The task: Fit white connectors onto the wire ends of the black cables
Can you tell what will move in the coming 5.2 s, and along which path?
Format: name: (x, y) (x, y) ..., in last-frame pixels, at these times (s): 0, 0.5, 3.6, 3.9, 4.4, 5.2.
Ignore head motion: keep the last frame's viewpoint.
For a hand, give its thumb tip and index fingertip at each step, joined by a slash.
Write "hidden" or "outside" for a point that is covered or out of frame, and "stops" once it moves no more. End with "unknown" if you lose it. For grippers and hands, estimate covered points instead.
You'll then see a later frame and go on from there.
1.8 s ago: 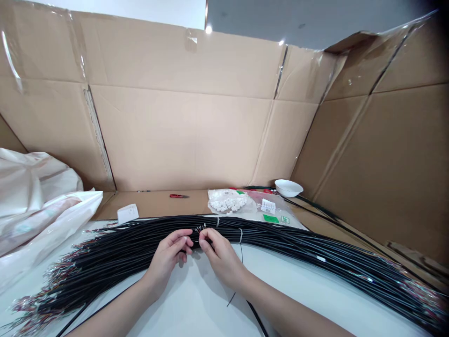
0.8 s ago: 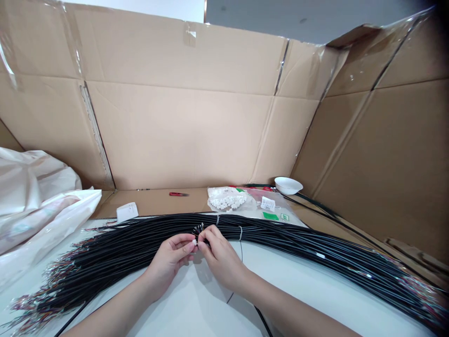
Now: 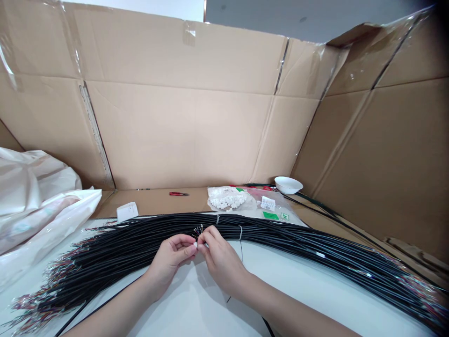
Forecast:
black cable with loose wire ends: (267, 324) (256, 317) (248, 313) (246, 317) (250, 322) (250, 324)
left hand: (198, 246)/(195, 244) (196, 243)/(195, 240) (198, 305)/(206, 308) (187, 231)/(190, 228) (192, 237)/(191, 241) (191, 237)/(191, 242)
right hand: (203, 244)/(198, 248) (204, 244)/(198, 248) (204, 243)/(197, 232) (202, 242)/(200, 244) (198, 249)/(189, 248) (202, 245)/(195, 246)

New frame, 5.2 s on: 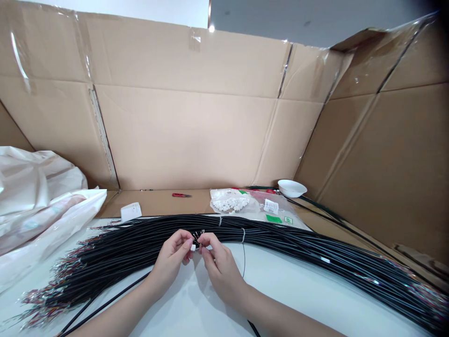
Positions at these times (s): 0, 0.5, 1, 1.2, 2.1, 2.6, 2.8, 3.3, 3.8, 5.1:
right hand: (204, 247)/(198, 247) (206, 247)/(202, 241) (201, 250)/(201, 241) (200, 252)/(200, 243) (203, 250)/(197, 258) (203, 250)/(197, 256) (203, 249)/(200, 251) (204, 249)/(199, 248) (202, 250)/(199, 247) (204, 249)/(202, 243)

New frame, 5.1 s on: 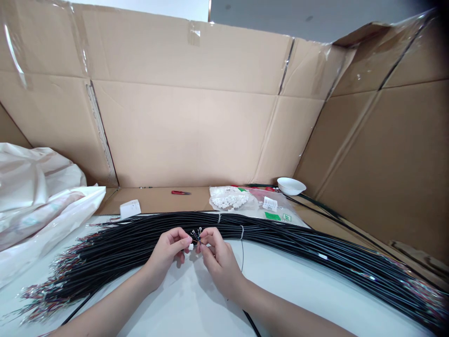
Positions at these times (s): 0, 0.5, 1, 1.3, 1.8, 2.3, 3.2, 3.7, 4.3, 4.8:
small white connector: (191, 247) (194, 249) (191, 243) (192, 237) (194, 235) (197, 239) (194, 241) stops
left hand: (193, 238)/(189, 245) (196, 243)/(200, 242) (190, 239)/(199, 233) (190, 235)/(194, 227) (194, 234)/(194, 239) (196, 236)/(195, 241) (196, 239)/(199, 237) (196, 240)/(199, 240) stops
right hand: (203, 245)/(200, 240) (203, 243)/(203, 252) (204, 244)/(193, 245) (204, 245)/(194, 239) (205, 243)/(195, 238) (203, 239)/(199, 244) (204, 238)/(203, 246) (205, 241)/(204, 250) stops

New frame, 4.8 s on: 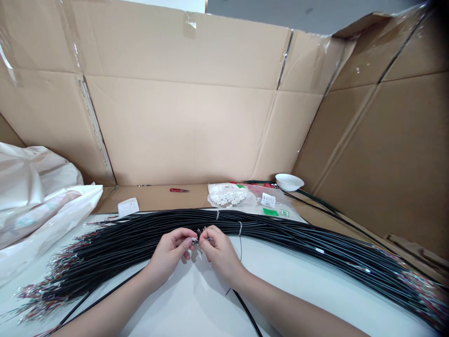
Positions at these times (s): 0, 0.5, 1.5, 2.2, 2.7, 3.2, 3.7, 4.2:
black cable with loose wire ends: (245, 307) (244, 307) (243, 308) (242, 308) (240, 309) (245, 309) (243, 310) (233, 300)

